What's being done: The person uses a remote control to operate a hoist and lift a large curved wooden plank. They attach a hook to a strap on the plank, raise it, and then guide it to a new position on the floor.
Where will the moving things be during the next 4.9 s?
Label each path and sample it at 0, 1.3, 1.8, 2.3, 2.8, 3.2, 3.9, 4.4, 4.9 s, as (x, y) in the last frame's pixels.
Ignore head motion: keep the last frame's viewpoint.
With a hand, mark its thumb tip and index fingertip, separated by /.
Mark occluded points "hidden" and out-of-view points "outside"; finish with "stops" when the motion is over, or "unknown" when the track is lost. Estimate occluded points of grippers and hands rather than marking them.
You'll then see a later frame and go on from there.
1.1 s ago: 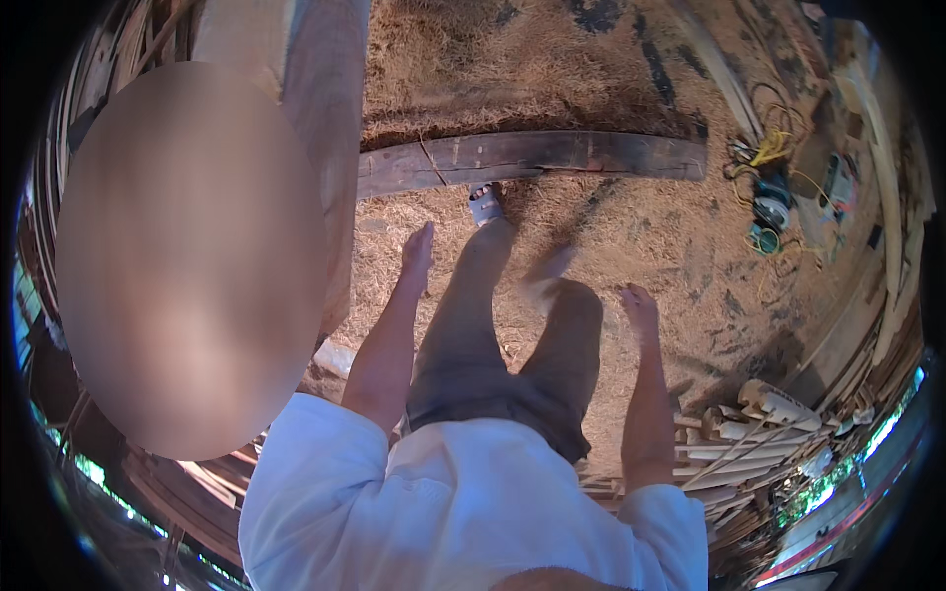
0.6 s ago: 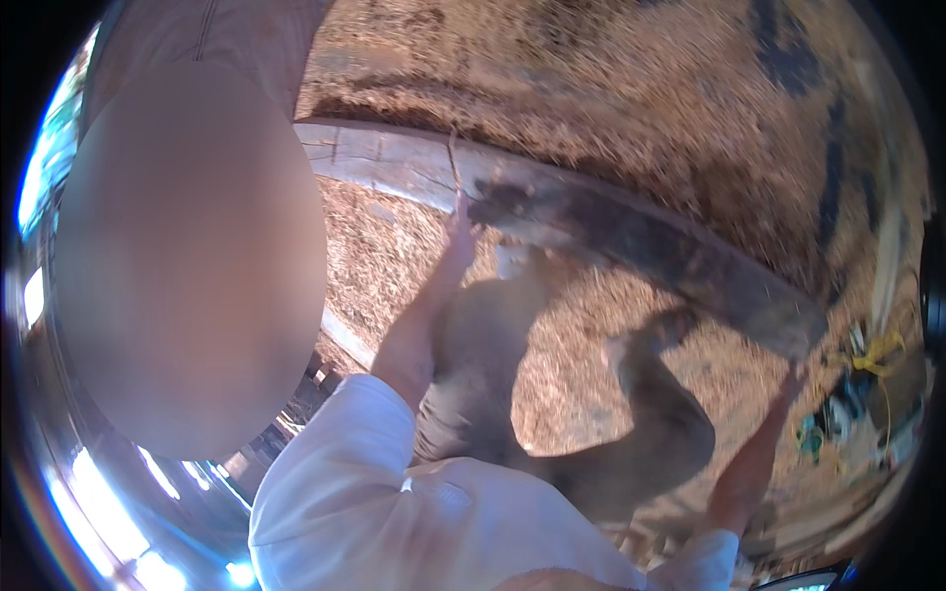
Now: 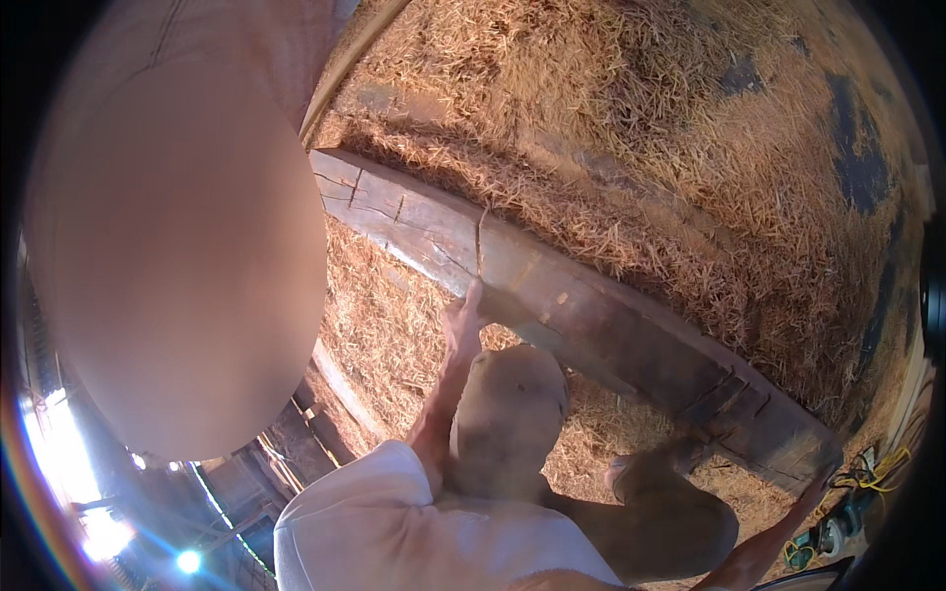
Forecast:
dark wooden beam: (554, 300) (574, 238) stops
orange remote control: hidden (147, 393) (146, 394) hidden hidden outside outside hidden hidden
left hand: (471, 279)/(489, 292) (197, 429)/(149, 395) (177, 426)/(164, 389) unknown
right hand: (829, 463)/(820, 481) outside/(690, 580) outside outside outside outside outside outside/(762, 567) unknown

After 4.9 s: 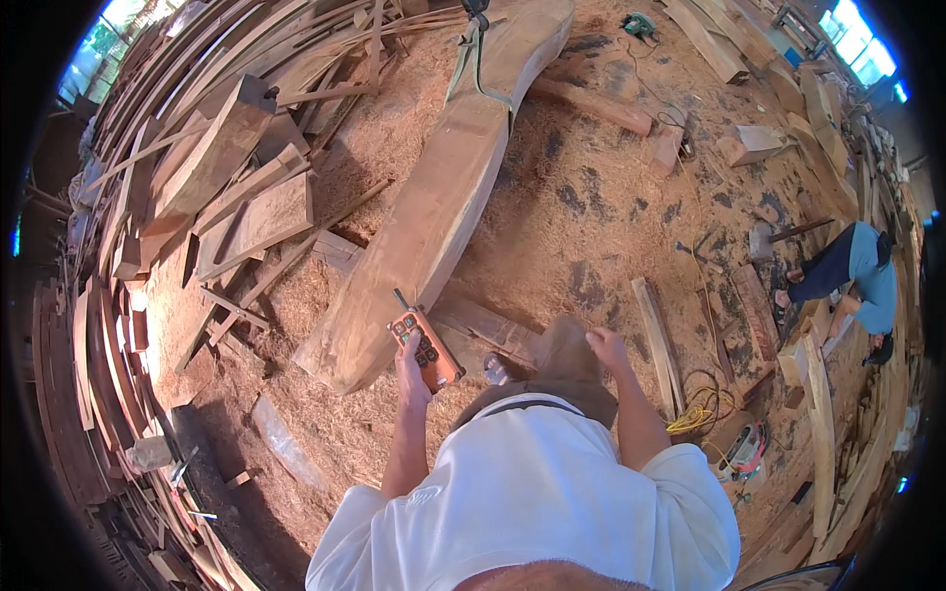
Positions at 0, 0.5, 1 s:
orange remote control: (424, 350) (434, 303) (471, 211)
green lifting strap: (479, 77) (479, 77) (473, 47)
left hand: (417, 335)/(423, 330) (423, 294)/(423, 294) (460, 209)/(461, 212)
right hand: (587, 336)/(591, 333) (555, 211)/(558, 210) (498, 74)/(502, 72)

